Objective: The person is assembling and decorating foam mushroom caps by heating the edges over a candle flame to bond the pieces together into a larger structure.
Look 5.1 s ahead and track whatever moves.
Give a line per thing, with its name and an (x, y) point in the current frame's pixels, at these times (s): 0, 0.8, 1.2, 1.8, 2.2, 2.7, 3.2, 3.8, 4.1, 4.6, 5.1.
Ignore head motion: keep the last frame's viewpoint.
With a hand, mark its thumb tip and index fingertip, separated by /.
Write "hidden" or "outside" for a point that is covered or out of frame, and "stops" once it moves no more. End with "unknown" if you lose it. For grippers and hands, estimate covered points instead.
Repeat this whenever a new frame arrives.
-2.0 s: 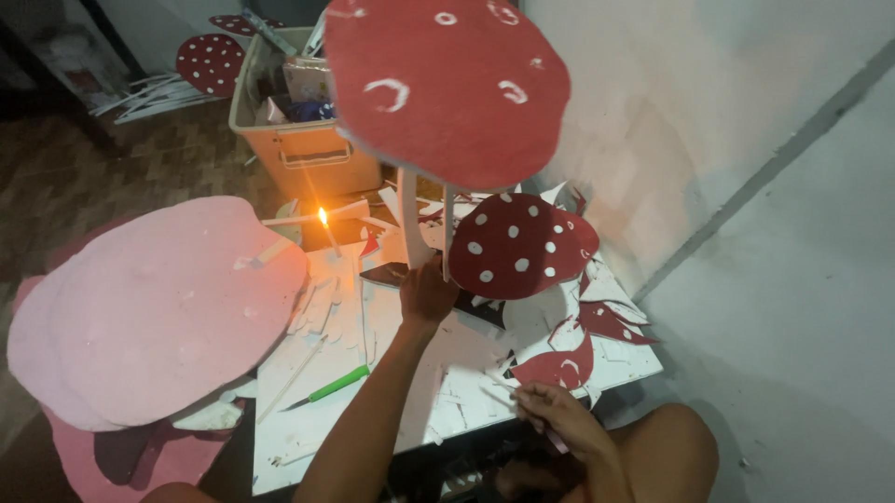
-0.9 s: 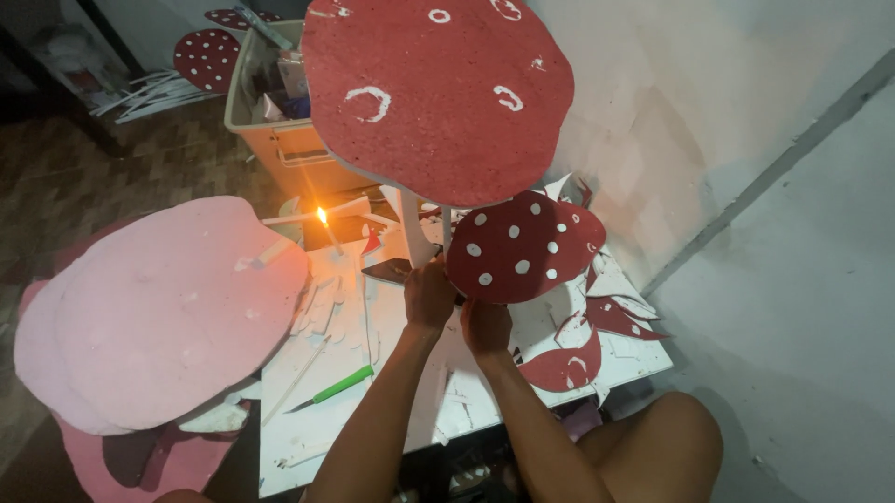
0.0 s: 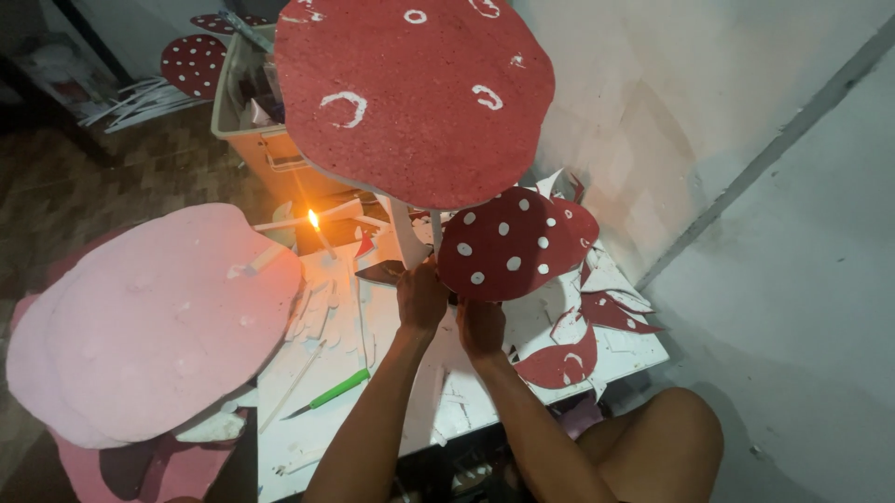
red foam mushroom sculpture: (436, 184) (436, 184) (438, 172) (436, 165) (425, 161) (396, 138) (475, 186) (453, 167) (449, 164) (435, 155) (423, 159)
thin white glue stick: hidden (464, 315) (490, 381) (507, 379) (518, 384) (593, 327) hidden hidden hidden (557, 337) (547, 353)
left hand: (445, 262)/(445, 283) (445, 262)/(446, 283) (434, 284)/(440, 289) (450, 271)/(445, 262) (418, 258)/(414, 253) (408, 233)/(392, 203) (419, 261)/(408, 230) (417, 260)/(405, 232) (412, 271)/(400, 243) (408, 301)/(394, 280) (402, 282)/(387, 286)
right hand: (460, 302)/(465, 307) (476, 321)/(481, 324) (514, 389)/(506, 399) (523, 389)/(520, 398) (533, 395)/(529, 404) (568, 343)/(560, 339) (492, 233)/(514, 211) (511, 235)/(520, 229) (524, 251)/(529, 249) (533, 354)/(529, 367) (527, 369)/(521, 376)

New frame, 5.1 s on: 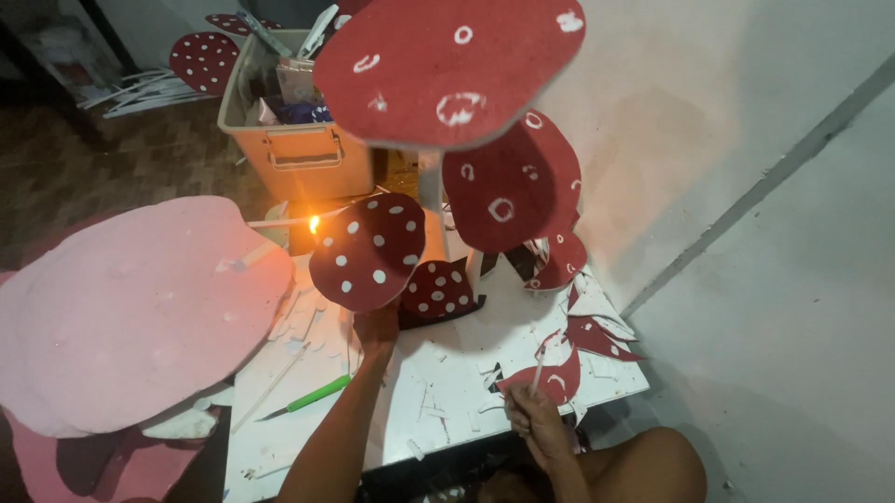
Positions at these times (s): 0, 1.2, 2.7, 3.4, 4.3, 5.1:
green craft knife: (313, 395) (313, 395) (313, 395) (313, 395) hidden (493, 300)
thin white glue stick: (537, 374) (523, 366) (522, 369) (437, 352) (465, 347) (465, 347)
left hand: (399, 292)/(383, 295) (396, 299)/(381, 302) (397, 297)/(390, 301) (281, 386)/(281, 371) (354, 369)/(355, 358) (437, 333)/(432, 321)
right hand: (516, 389)/(510, 395) (506, 377)/(494, 392) (504, 386)/(490, 385) (445, 361)/(450, 352) (346, 383)/(352, 372) (499, 320)/(503, 314)

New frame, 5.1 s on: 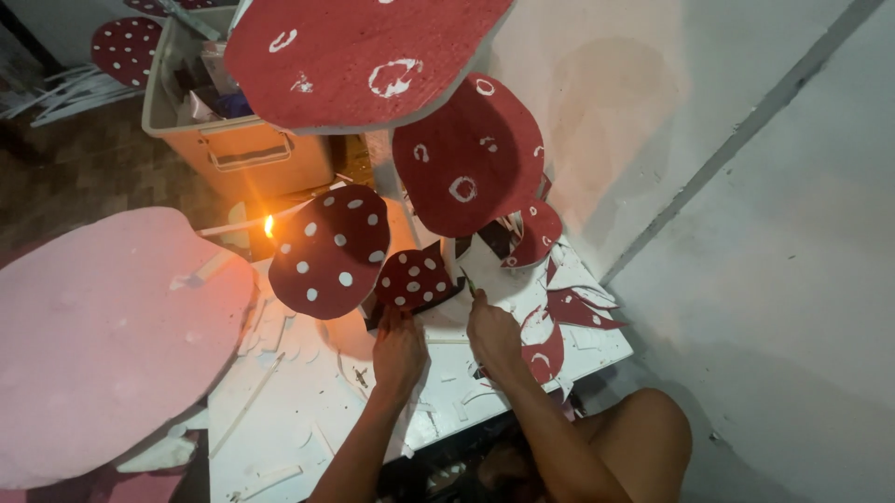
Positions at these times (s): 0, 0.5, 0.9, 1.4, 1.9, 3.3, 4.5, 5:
red foam mushroom sculpture: (392, 168) (396, 169) (395, 173) (399, 158) (385, 161) (389, 168) (417, 157) (412, 147)
green craft knife: (471, 289) (465, 289) (466, 298) (502, 305) (486, 271) (450, 269) (473, 327) (490, 294)
left hand: (418, 329)/(411, 316) (432, 320)/(416, 312) (432, 322)/(416, 314) (428, 316)/(414, 320) (414, 307)/(403, 326) (395, 312)/(399, 321) (400, 315)/(401, 321) (403, 307)/(403, 319)
right hand: (480, 308)/(483, 300) (472, 311)/(477, 293) (472, 317)/(478, 301) (507, 323)/(512, 323) (488, 289)/(491, 286) (454, 287)/(459, 269) (467, 343)/(470, 353) (492, 316)/(499, 301)

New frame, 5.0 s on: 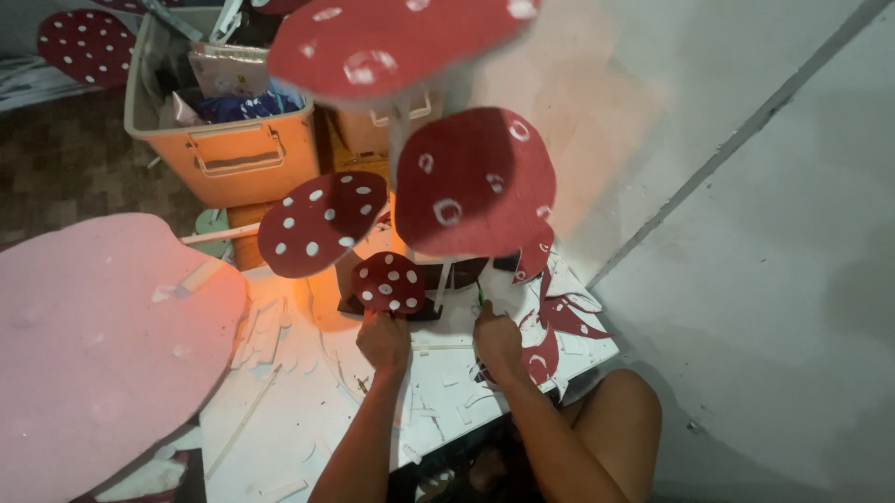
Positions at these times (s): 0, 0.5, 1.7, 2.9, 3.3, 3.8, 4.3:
red foam mushroom sculpture: (406, 156) (390, 151) (402, 168) (399, 168) (390, 179) (392, 172) (397, 167)
green craft knife: (481, 298) (486, 288) (478, 293) hidden hidden (481, 324) (481, 324)
left hand: (398, 312)/(398, 324) (393, 316)/(391, 326) (379, 318)/(383, 324) (368, 312)/(360, 325) (366, 321)/(363, 330) (379, 334)/(372, 329) (370, 332)/(371, 334)
right hand: (484, 318)/(489, 304) (481, 305)/(489, 294) (483, 314)/(485, 311) (446, 285)/(445, 283) (453, 287)/(452, 276) (472, 347)/(478, 356) (458, 384)/(463, 392)

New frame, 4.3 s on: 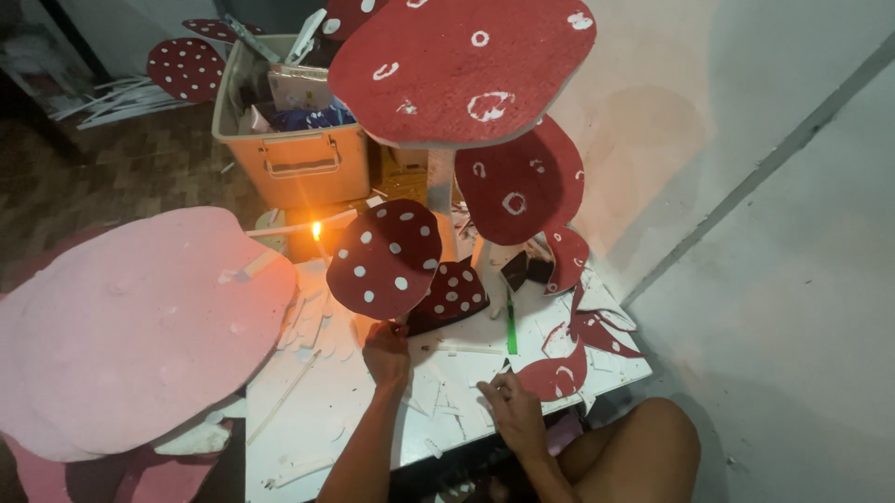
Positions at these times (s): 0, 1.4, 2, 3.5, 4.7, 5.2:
red foam mushroom sculpture: (442, 175) (445, 176) (438, 180) (432, 167) (455, 150) (449, 175)
left hand: (404, 328)/(405, 331) (408, 326)/(400, 329) (405, 308)/(398, 305) (392, 296)/(387, 296) (384, 310)/(376, 300) (403, 297)/(401, 313)
right hand: (484, 386)/(489, 396) (490, 306)/(487, 340) (500, 368)/(501, 398) (470, 280)/(478, 292) (480, 265)/(486, 284) (481, 287)/(485, 296)

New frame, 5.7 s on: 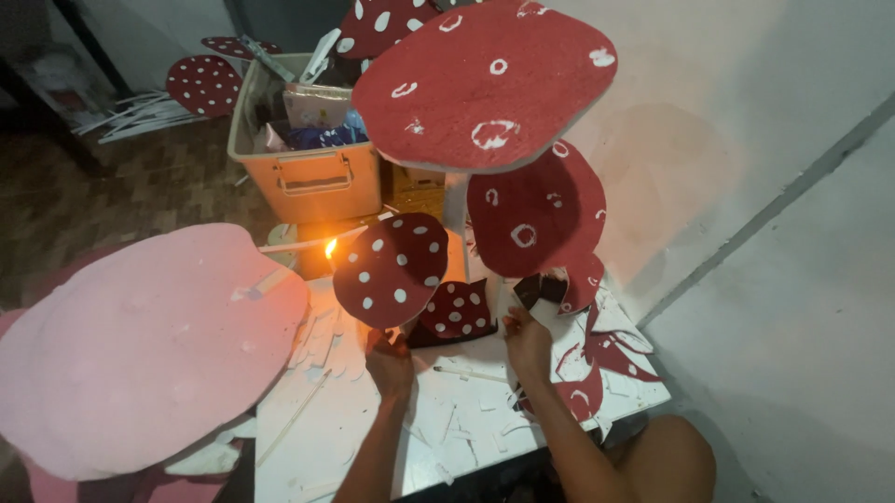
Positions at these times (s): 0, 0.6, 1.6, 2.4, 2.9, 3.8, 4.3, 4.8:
thin white glue stick: (468, 373) (468, 373) (468, 373) (468, 373) (468, 373) (468, 365) (447, 377) (394, 390)
left hand: (409, 329)/(395, 324) (419, 372)/(436, 363) (414, 343)/(400, 323) (350, 366)/(348, 352) (305, 385)/(305, 378) (344, 365)/(336, 359) (346, 369)/(341, 364) (317, 378)/(316, 374)
right hand: (506, 321)/(509, 314) (442, 399)/(436, 356) (474, 340)/(488, 326) (477, 374)/(478, 364) (492, 368)/(491, 367) (486, 374)/(485, 363) (460, 378)/(456, 374) (413, 397)/(409, 386)

